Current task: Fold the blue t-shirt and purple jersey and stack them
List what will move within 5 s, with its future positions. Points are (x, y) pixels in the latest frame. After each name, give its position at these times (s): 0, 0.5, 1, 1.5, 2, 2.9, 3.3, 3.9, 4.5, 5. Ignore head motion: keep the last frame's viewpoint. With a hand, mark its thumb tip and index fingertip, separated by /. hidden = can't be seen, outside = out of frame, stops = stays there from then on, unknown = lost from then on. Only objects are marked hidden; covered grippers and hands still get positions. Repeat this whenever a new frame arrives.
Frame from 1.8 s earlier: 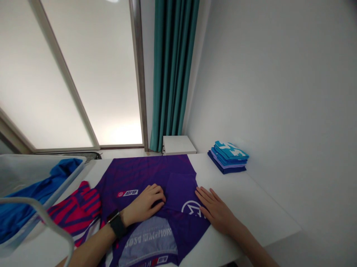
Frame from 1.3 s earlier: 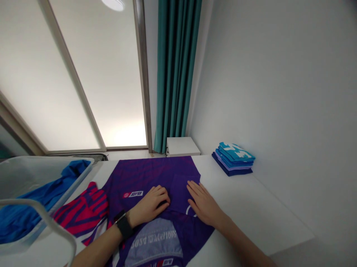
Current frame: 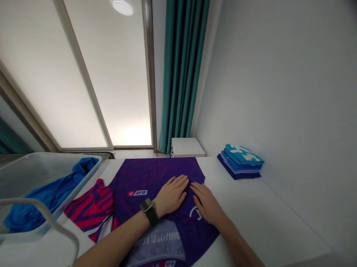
left hand: (185, 194)/(190, 181) (184, 191)/(187, 179) (184, 191)/(186, 178) (183, 191)/(185, 178) (183, 190)/(185, 178) (184, 190)/(185, 178) (183, 190)/(186, 178) (192, 194)/(193, 181) (206, 203)/(207, 187) (206, 202)/(203, 185)
right hand: (196, 195)/(189, 187) (193, 198)/(192, 184) (200, 192)/(198, 181) (204, 189)/(201, 181) (204, 190)/(202, 180) (204, 190)/(200, 182) (203, 179)/(201, 178) (202, 177)/(201, 178) stops

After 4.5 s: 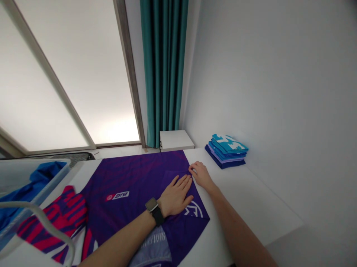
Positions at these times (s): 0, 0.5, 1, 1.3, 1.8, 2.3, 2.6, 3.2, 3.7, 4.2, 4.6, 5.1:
purple jersey with red-striped sleeve: (142, 205) (142, 205) (142, 205) (142, 205) (143, 206) (144, 207) (144, 208) (144, 210) (145, 208) (140, 210) (133, 211) (141, 203)
left hand: (194, 197)/(194, 180) (194, 196)/(190, 179) (193, 196)/(190, 179) (192, 194)/(189, 178) (168, 193)/(169, 178) (158, 196)/(160, 180) (142, 198)/(144, 182) (137, 199)/(139, 183) (137, 199)/(139, 184) (96, 196)/(107, 191) (43, 195)/(64, 190) outside
right hand: (190, 170)/(189, 171) (190, 169)/(189, 171) (189, 171)/(189, 171) (189, 172)/(189, 171) (190, 172)/(188, 171) (172, 196)/(169, 182) (171, 197)/(170, 182) (166, 200)/(165, 184) (144, 193)/(143, 184) (146, 194)/(143, 185) (143, 195)/(139, 189) (59, 207)/(66, 199)

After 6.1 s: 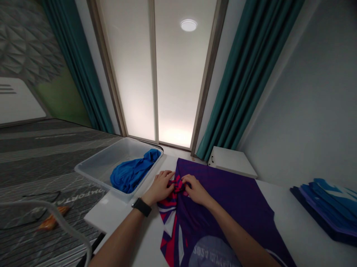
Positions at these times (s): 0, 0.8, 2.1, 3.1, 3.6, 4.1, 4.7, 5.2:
left hand: (172, 185)/(176, 175) (177, 175)/(177, 176) (173, 175)/(179, 172) (169, 176)/(173, 174) (169, 176)/(173, 172) (169, 177)/(174, 171) (169, 175)/(172, 172) (175, 177)/(175, 177)
right hand: (187, 186)/(182, 187) (182, 181)/(182, 187) (192, 180)/(187, 176) (200, 189)/(196, 176) (209, 193)/(200, 182) (214, 189)/(202, 179) (215, 194)/(210, 190) (214, 194)/(214, 191)

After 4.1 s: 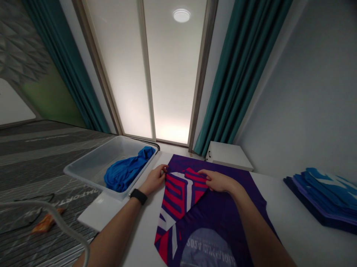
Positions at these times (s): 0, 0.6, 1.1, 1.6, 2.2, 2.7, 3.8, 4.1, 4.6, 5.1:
left hand: (163, 174)/(169, 168) (164, 172)/(167, 169) (170, 174)/(170, 173) (175, 228)/(173, 220) (151, 230)/(154, 232) (149, 227)/(149, 228) (146, 226)/(148, 226) (145, 223)/(145, 229) (147, 223)/(147, 225) (149, 213)/(148, 218)
right hand: (208, 184)/(197, 175) (210, 188)/(205, 184) (208, 188)/(209, 185) (206, 189)/(206, 187) (206, 191)/(207, 187) (206, 190)/(207, 187) (197, 177)/(198, 175) (193, 177)/(193, 177) stops

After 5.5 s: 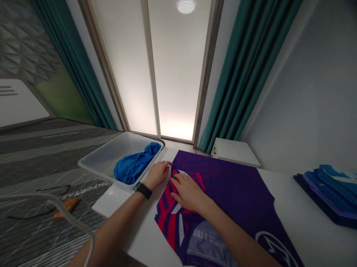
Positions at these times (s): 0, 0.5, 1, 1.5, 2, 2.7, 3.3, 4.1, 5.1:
left hand: (168, 168)/(172, 167) (170, 164)/(171, 166) (186, 178)/(188, 168) (198, 206)/(202, 187) (209, 229)/(215, 204) (196, 206)/(203, 195) (206, 207)/(206, 209) (230, 220)/(227, 221) (167, 208)/(165, 211)

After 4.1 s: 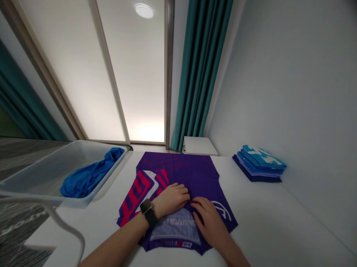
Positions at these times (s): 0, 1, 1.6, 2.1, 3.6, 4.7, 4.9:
left hand: (188, 201)/(186, 203) (128, 209)/(128, 213) (124, 211)/(122, 215) (120, 217)/(121, 218) (117, 216)/(114, 222) (136, 183)/(144, 175) (145, 186)/(148, 174)
right hand: (197, 213)/(189, 206) (178, 192)/(174, 196) (170, 162)/(166, 165) (165, 168)/(163, 168) (162, 172)/(162, 172) (143, 189)/(143, 176) (144, 190)/(148, 175)

